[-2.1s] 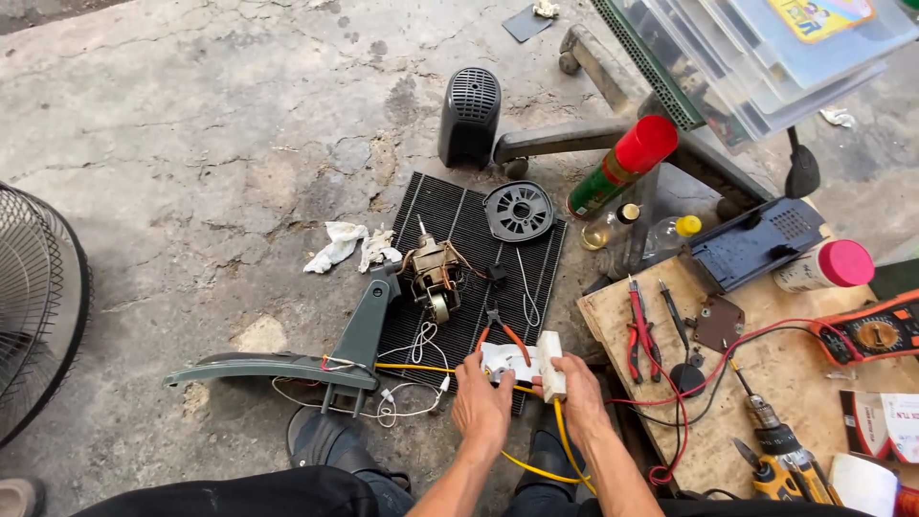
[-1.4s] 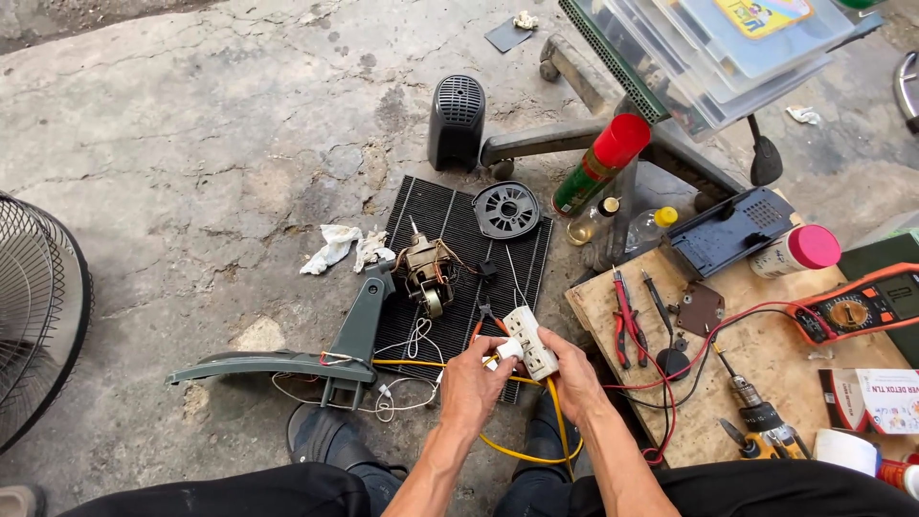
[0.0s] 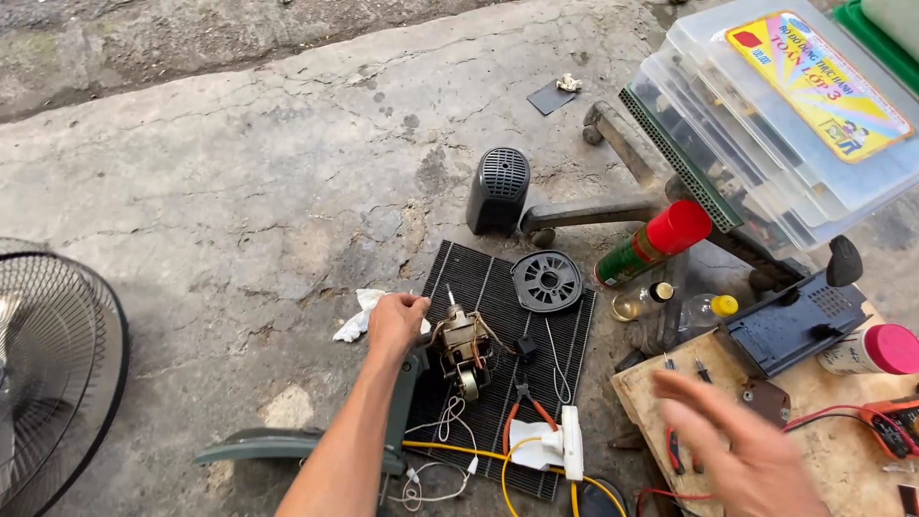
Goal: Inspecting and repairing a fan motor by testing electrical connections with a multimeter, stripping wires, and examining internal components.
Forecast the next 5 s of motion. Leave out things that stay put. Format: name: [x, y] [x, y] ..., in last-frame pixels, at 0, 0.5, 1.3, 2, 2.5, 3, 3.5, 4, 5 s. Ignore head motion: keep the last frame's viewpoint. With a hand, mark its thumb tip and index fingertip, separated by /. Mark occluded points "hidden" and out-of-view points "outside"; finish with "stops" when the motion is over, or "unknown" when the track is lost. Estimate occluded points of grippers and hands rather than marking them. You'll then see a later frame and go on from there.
white pull cord: [347, 489] [347, 489] [347, 489] [347, 489] [347, 489] [261, 508] [272, 489] [270, 493] [264, 476]
left hand: [423, 303]/[420, 310] [456, 298]/[436, 318] [429, 284]/[439, 303] [193, 369]/[211, 398] [328, 472]/[324, 460] [204, 470]/[215, 474] [184, 465]/[192, 459] [177, 452]/[187, 444] [173, 456]/[179, 450]
right hand: [670, 421]/[661, 379] [638, 351]/[634, 313] [613, 371]/[616, 327] [623, 383]/[625, 343] [605, 378]/[607, 347] [595, 397]/[601, 363] [582, 400]/[583, 369] [578, 406]/[579, 379] [500, 344]/[507, 336]

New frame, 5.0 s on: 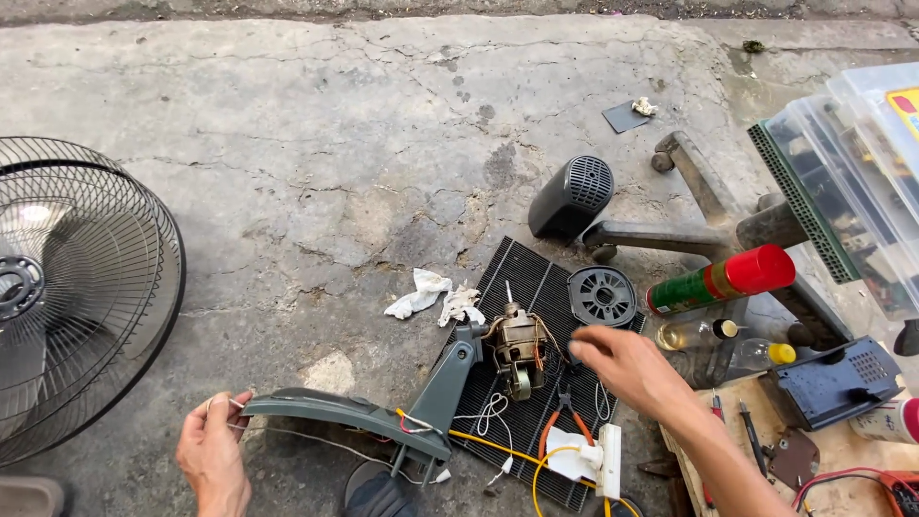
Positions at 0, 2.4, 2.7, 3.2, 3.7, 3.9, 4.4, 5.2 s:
white pull cord: [316, 438] [304, 482] [304, 482] [337, 482] outside outside stops
left hand: [219, 402]/[224, 398] [278, 435]/[285, 427] [258, 413]/[232, 392] [334, 456]/[341, 444] [321, 455]/[325, 444] [288, 451]/[285, 435] [377, 496]/[381, 496] [406, 506]/[416, 503]

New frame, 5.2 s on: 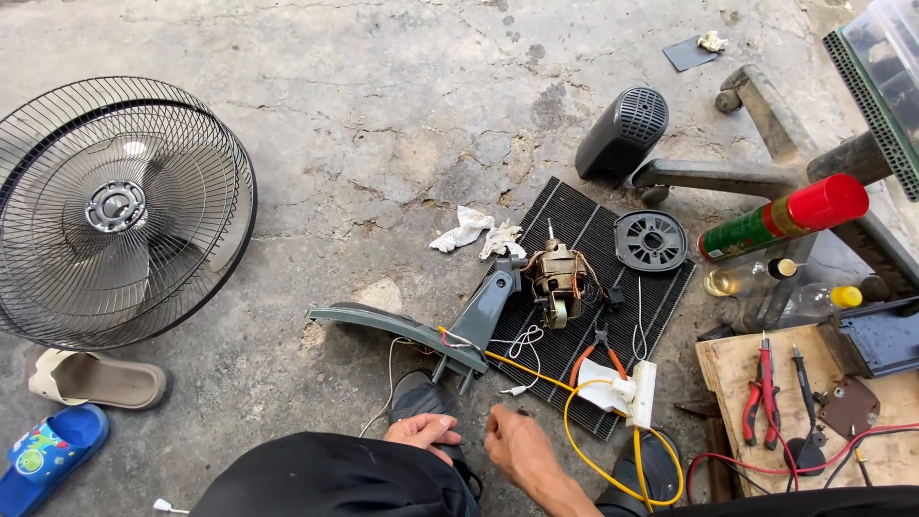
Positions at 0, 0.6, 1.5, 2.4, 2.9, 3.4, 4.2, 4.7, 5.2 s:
white knotted pull cord: [526, 340] [527, 341] [530, 335] [454, 400] hidden hidden [281, 350] [284, 349] [301, 321]
left hand: [442, 425]/[451, 424] [443, 421]/[452, 421] [448, 410]/[456, 410] [422, 471]/[427, 474] unknown
right hand: [496, 438]/[494, 438] [519, 384]/[529, 406] [524, 387]/[525, 393] [475, 377]/[473, 390] [481, 367]/[465, 370] [478, 364]/[466, 364] [479, 369]/[466, 368] [474, 369]/[465, 372] [475, 375]/[466, 380]

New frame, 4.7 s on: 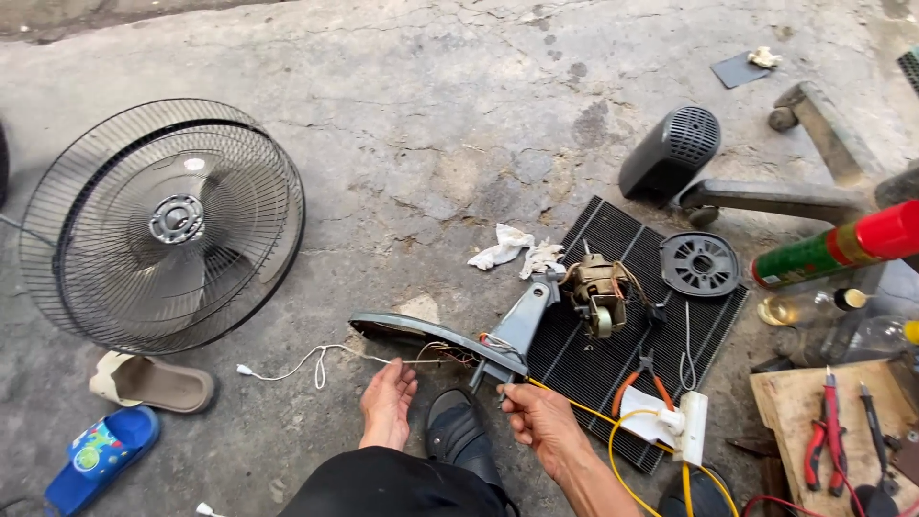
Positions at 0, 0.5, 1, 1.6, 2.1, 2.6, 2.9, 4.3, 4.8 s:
grey-green fan base with attached motor: [500, 349] [501, 354] [505, 365] [506, 370] [506, 371] [507, 372] [506, 372] [506, 360] [506, 360]
white knotted pull cord: [322, 359] [338, 331] [334, 335] [333, 340] [333, 340] [333, 338] [333, 339] [322, 363] [346, 337]
left hand: [394, 365]/[397, 362] [345, 334]/[343, 338] [342, 345]/[337, 343] [340, 349]/[338, 349] [341, 350]/[339, 349] [339, 349]/[337, 351] [337, 350]/[335, 351] [329, 380]/[335, 378] [406, 389]/[404, 377]
right hand: [510, 389]/[501, 391] [511, 395]/[501, 399] [510, 407]/[506, 414] [515, 412]/[510, 420] [514, 415]/[511, 422] stops

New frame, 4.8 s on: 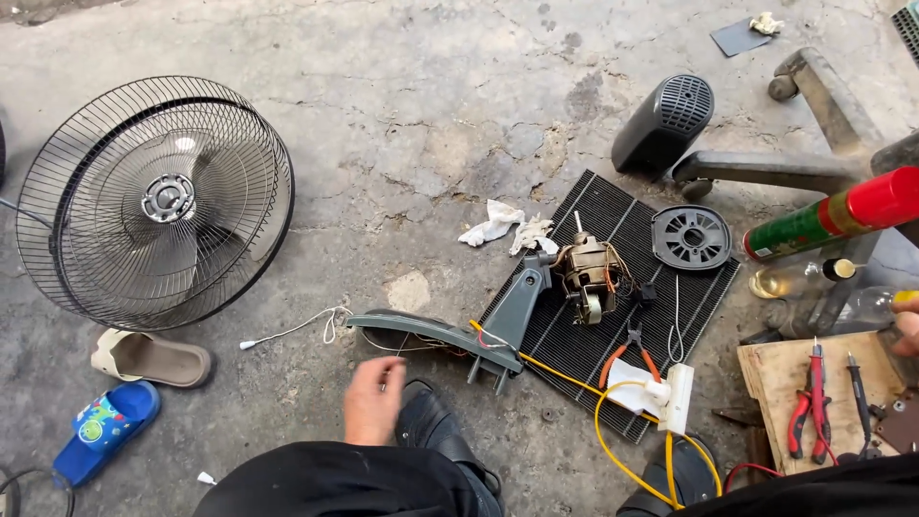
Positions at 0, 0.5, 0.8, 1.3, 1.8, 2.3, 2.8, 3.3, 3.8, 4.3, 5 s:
white knotted pull cord: [332, 319] [332, 319] [332, 319] [337, 333] [338, 331] [337, 324] [339, 324] [339, 327] [340, 331] [339, 331] [336, 338]
left hand: [396, 376]/[394, 364] [426, 370]/[417, 354] [424, 373]/[417, 368] [388, 357]/[375, 350] [368, 361]/[360, 340] [366, 343]/[350, 324] [362, 341]/[355, 336] [358, 348]/[352, 347] [359, 358]/[351, 351] [355, 354]/[346, 350] [344, 349]/[348, 345]

